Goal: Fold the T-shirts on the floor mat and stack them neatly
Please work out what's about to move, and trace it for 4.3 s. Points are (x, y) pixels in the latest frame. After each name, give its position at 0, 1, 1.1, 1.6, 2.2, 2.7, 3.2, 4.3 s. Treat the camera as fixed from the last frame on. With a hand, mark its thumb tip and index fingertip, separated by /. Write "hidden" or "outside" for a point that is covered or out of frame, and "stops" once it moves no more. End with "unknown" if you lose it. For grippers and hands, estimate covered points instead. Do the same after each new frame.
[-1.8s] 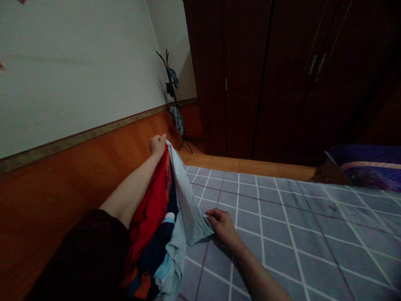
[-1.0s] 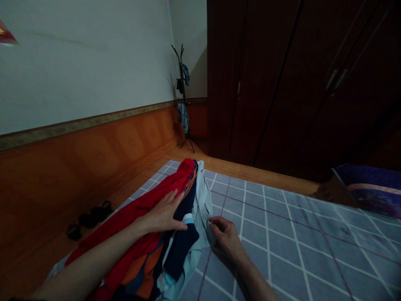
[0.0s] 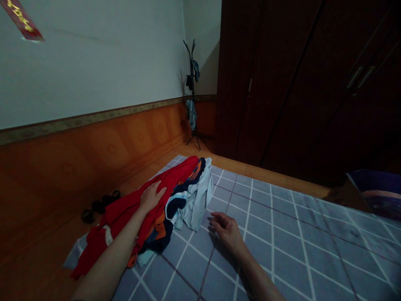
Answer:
red T-shirt with cartoon eyes: (155, 207) (153, 206) (153, 206) (155, 204) (162, 193) (169, 196) (172, 218) (204, 253)
left hand: (164, 185)/(162, 178) (154, 183)/(155, 182) (148, 181)/(151, 181) (157, 192)/(164, 190) (175, 201)/(182, 197) (165, 193)/(171, 190) (185, 229)/(195, 224) outside/(211, 270)
right hand: (211, 220)/(209, 216) (207, 219)/(209, 216) (207, 219)/(209, 216) (207, 218)/(209, 216) (209, 219)/(209, 217) (209, 218)/(209, 217) (210, 215)/(207, 215) (290, 277)/(293, 266)

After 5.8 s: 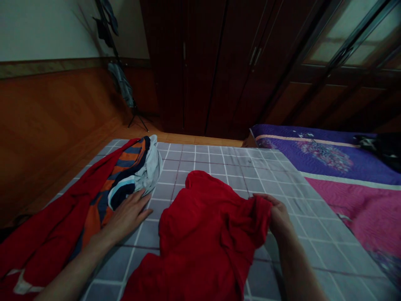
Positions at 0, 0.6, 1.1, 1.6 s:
red T-shirt with cartoon eyes: (204, 242) (208, 240) (207, 237) (198, 211)
left hand: (147, 208)/(149, 196) (165, 240)/(169, 233) (198, 181)/(195, 183) (142, 122)/(138, 123)
right hand: (258, 200)/(257, 196) (266, 204)/(264, 200) (276, 208)/(267, 200) (267, 192)/(263, 193)

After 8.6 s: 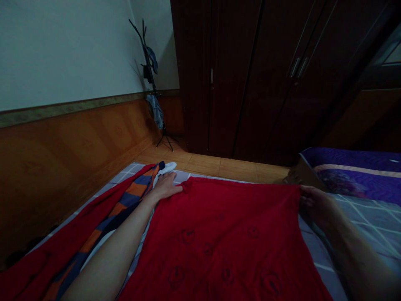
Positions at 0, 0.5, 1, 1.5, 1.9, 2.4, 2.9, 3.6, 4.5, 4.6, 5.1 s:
red T-shirt with cartoon eyes: (226, 247) (225, 246) (221, 248) (216, 254) (216, 262) (216, 262) (216, 262) (216, 262) (204, 258) stops
left hand: (183, 188)/(178, 177) (177, 181)/(174, 183) (179, 180)/(175, 181) (175, 175)/(175, 175) (199, 196)/(199, 182) (216, 215)/(217, 194) (218, 217)/(220, 195) (159, 238)/(166, 214) unknown
right hand: (300, 190)/(299, 190) (298, 188)/(296, 189) (294, 189)/(293, 189) (292, 190)/(290, 188) (248, 204)/(250, 187) (239, 207)/(244, 187) (250, 200)/(255, 186) outside unknown

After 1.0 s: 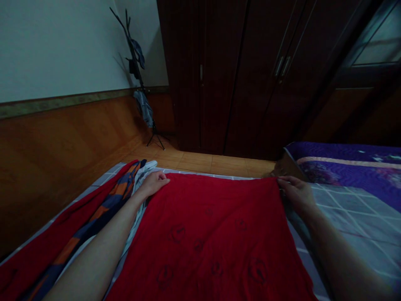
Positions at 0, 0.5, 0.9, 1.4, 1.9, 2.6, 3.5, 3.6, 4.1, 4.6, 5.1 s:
red T-shirt with cartoon eyes: (213, 242) (208, 248) (208, 256) (208, 256) (208, 256) (208, 256) (196, 257) (197, 258) (196, 261) (197, 257) (196, 261)
left hand: (168, 178)/(164, 180) (164, 173)/(164, 173) (188, 193)/(188, 179) (205, 211)/(207, 190) (207, 212)/(209, 191) (147, 239)/(154, 214) unknown
right hand: (278, 180)/(277, 180) (276, 182)/(274, 180) (236, 197)/(238, 181) (228, 201)/(233, 181) (238, 194)/(243, 180) outside/(331, 292) unknown

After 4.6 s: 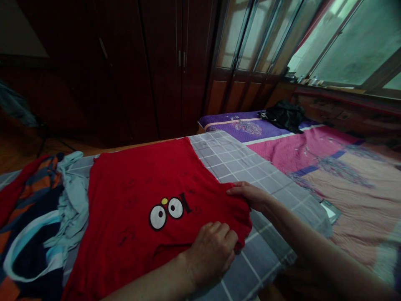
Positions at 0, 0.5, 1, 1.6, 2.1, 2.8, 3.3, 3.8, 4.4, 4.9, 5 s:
left hand: (233, 250)/(231, 247) (238, 261)/(238, 257) (235, 272)/(244, 265) (227, 230)/(237, 217) (213, 207)/(215, 187) (210, 199)/(218, 191) (204, 192)/(212, 191) (214, 199)/(219, 192) (217, 209)/(215, 187) (171, 201)/(176, 182) (121, 236)/(134, 219)
right hand: (227, 194)/(224, 194) (238, 202)/(236, 199) (241, 198)/(241, 201) (239, 198)/(234, 200) (228, 242)/(222, 223) (245, 232)/(241, 230) (252, 237)/(246, 238) (248, 240)/(240, 236) (216, 246)/(215, 214) (201, 257)/(181, 240) (157, 285)/(135, 280)

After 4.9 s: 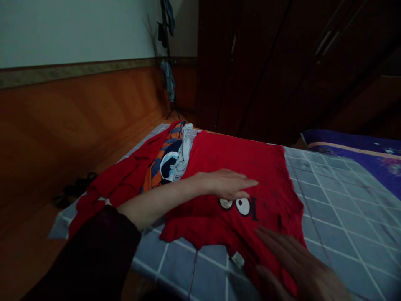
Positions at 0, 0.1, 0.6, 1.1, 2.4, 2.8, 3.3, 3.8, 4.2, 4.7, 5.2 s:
red T-shirt with cartoon eyes: (238, 188) (238, 188) (238, 188) (244, 189) (249, 193) (248, 193) (244, 191) stops
left hand: (250, 198)/(259, 185) (207, 193)/(216, 188) (159, 193)/(170, 188) (165, 218)/(162, 222) (153, 207)/(156, 193) (153, 198)/(162, 187) (165, 188)/(164, 183) (169, 192)/(171, 179) (170, 187)/(172, 182) (166, 192)/(168, 186) (167, 180)/(165, 183)
right hand: (265, 270)/(254, 236) (220, 245)/(210, 227) (198, 231)/(196, 237) (207, 243)/(199, 243) (192, 274)/(186, 267) (192, 277)/(189, 268) (191, 280)/(189, 269) (176, 251)/(176, 210) (168, 241)/(174, 205) (170, 240)/(173, 205) unknown

